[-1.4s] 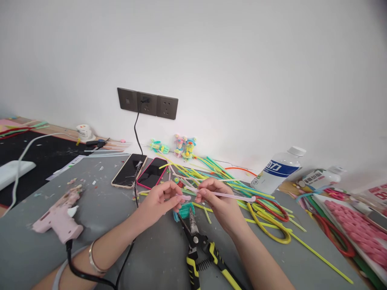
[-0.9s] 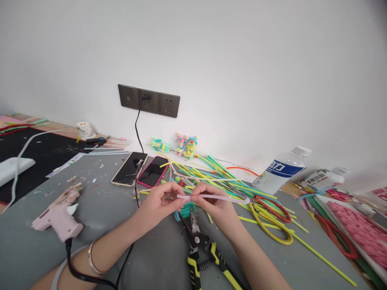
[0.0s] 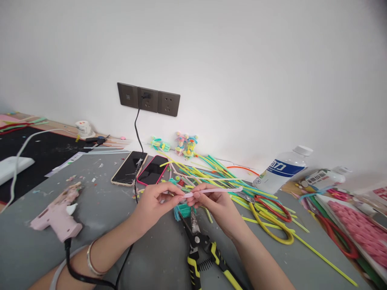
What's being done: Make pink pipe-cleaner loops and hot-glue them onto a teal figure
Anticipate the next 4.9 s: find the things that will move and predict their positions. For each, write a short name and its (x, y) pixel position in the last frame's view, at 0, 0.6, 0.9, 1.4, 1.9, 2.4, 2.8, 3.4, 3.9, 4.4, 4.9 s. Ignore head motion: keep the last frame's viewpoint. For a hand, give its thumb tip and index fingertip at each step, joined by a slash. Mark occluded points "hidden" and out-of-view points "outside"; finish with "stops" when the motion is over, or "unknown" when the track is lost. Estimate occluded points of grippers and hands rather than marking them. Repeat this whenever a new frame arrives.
pink pipe cleaner: (207, 191) (207, 192) (207, 192) (207, 198) (209, 203) (207, 211) (206, 215) (213, 201) (206, 205) (204, 210) (190, 211)
left hand: (184, 196)/(185, 198) (183, 197)/(185, 200) (182, 197)/(186, 201) (181, 197)/(185, 200) (181, 200)/(186, 204) (183, 200)/(186, 205) (184, 202)/(186, 208) (181, 195)/(182, 197) (187, 201)/(186, 207) (188, 202)/(183, 211) (182, 186)/(180, 195)
right hand: (194, 191)/(191, 195) (192, 192)/(192, 196) (193, 192)/(193, 196) (192, 195)/(196, 202) (192, 197)/(195, 204) (197, 198)/(201, 207) (197, 199)/(200, 208) (204, 192)/(203, 198) (190, 200)/(186, 203) (192, 203)/(191, 210) (183, 211)/(179, 197)

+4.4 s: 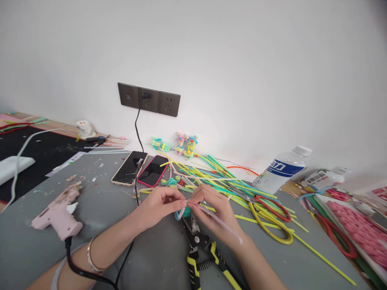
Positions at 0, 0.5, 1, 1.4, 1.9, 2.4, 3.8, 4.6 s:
pink pipe cleaner: (204, 209) (190, 210) (202, 205) (202, 206) (193, 206) (193, 202) (191, 204) (186, 199)
left hand: (188, 202)/(183, 211) (182, 186)/(180, 195) (185, 192)/(181, 200) (191, 213)/(190, 224) (193, 222)/(183, 223) (193, 211)/(183, 217) (188, 198)/(179, 208) (189, 201)/(187, 204)
right hand: (192, 202)/(191, 210) (183, 210)/(179, 196) (190, 200)/(186, 197) (192, 212)/(187, 215) (189, 209)/(188, 213) (188, 204)/(189, 208) (188, 203)/(185, 201) (190, 202)/(184, 202)

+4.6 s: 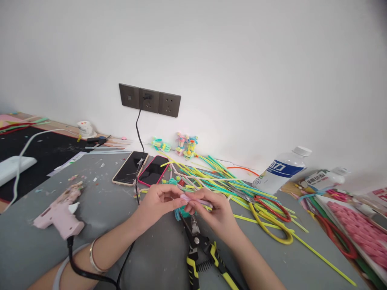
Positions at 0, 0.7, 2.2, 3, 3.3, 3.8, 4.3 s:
pink pipe cleaner: (187, 199) (190, 202) (191, 213) (186, 218) (187, 216) (185, 214) (184, 210)
left hand: (189, 201)/(187, 203) (187, 202)/(185, 210) (195, 215)/(197, 233) (194, 213)/(192, 223) (193, 213)/(192, 221) (190, 208)/(188, 216) (189, 201)/(187, 210)
right hand: (191, 202)/(184, 202) (191, 202)/(192, 209) (191, 203)/(195, 213) (188, 202)/(188, 207) (191, 203)/(187, 207) (192, 200)/(191, 204) (193, 202)/(189, 210)

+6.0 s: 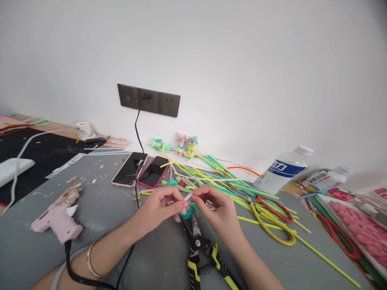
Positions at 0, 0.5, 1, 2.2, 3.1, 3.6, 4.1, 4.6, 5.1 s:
pink pipe cleaner: (185, 202) (181, 210) (183, 203) (184, 208) (185, 207) (187, 206) (185, 200) stops
left hand: (190, 202)/(183, 210) (185, 197)/(180, 205) (190, 201)/(186, 204) (187, 198)/(183, 205) (185, 199)/(181, 202) (187, 208)/(187, 208) (186, 200)/(184, 202) stops
right hand: (194, 196)/(193, 199) (192, 201)/(193, 206) (196, 200)/(197, 208) (191, 208)/(188, 218) (191, 208)/(188, 211) (188, 205)/(189, 205) (189, 200)/(187, 203) (189, 198)/(191, 200) (188, 200)/(192, 200)

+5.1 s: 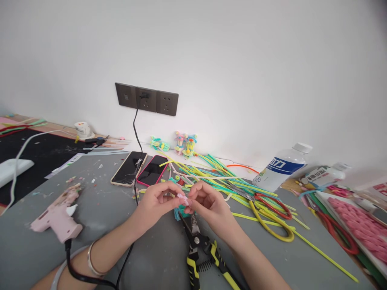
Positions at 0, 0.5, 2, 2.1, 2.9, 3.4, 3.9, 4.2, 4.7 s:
pink pipe cleaner: (183, 198) (181, 194) (187, 199) (188, 200) (187, 208) (184, 207) (180, 202) stops
black and yellow wire stripper pliers: (200, 246) (200, 246) (200, 246) (200, 246) (200, 246) (200, 246) (200, 246) (201, 256) (241, 260)
left hand: (186, 199)/(184, 199) (181, 191)/(176, 192) (186, 199)/(186, 200) (186, 201)/(187, 203) (187, 207)/(186, 209) (186, 205)/(181, 206) (184, 196)/(176, 199) (185, 201)/(179, 203) (185, 202)/(179, 204)
right hand: (186, 198)/(190, 198) (185, 198)/(187, 199) (190, 196)/(198, 207) (191, 198)/(198, 208) (187, 208)/(197, 215) (186, 207)/(192, 214) (194, 279)/(208, 230) (204, 288)/(212, 242) (237, 277)/(258, 246)

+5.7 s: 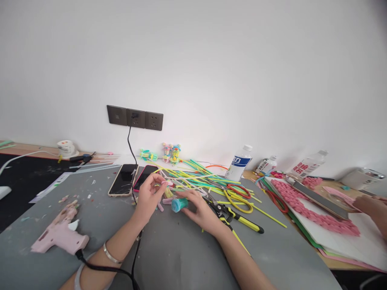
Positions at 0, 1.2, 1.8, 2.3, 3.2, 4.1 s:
pink pipe cleaner: (168, 183) (177, 190) (179, 193) (179, 193) (177, 194) (173, 197)
teal pipe-cleaner figure: (179, 205) (185, 190) stops
left hand: (168, 182)/(164, 183) (175, 190)/(173, 190) (179, 192)/(176, 193) (178, 193)/(176, 195) (177, 192)/(175, 194) (174, 195)/(170, 199)
right hand: (183, 208)/(175, 194) (182, 198)/(181, 181) (181, 192)/(182, 195) (182, 194)/(184, 197) (179, 192)/(180, 195) (191, 182)/(188, 177)

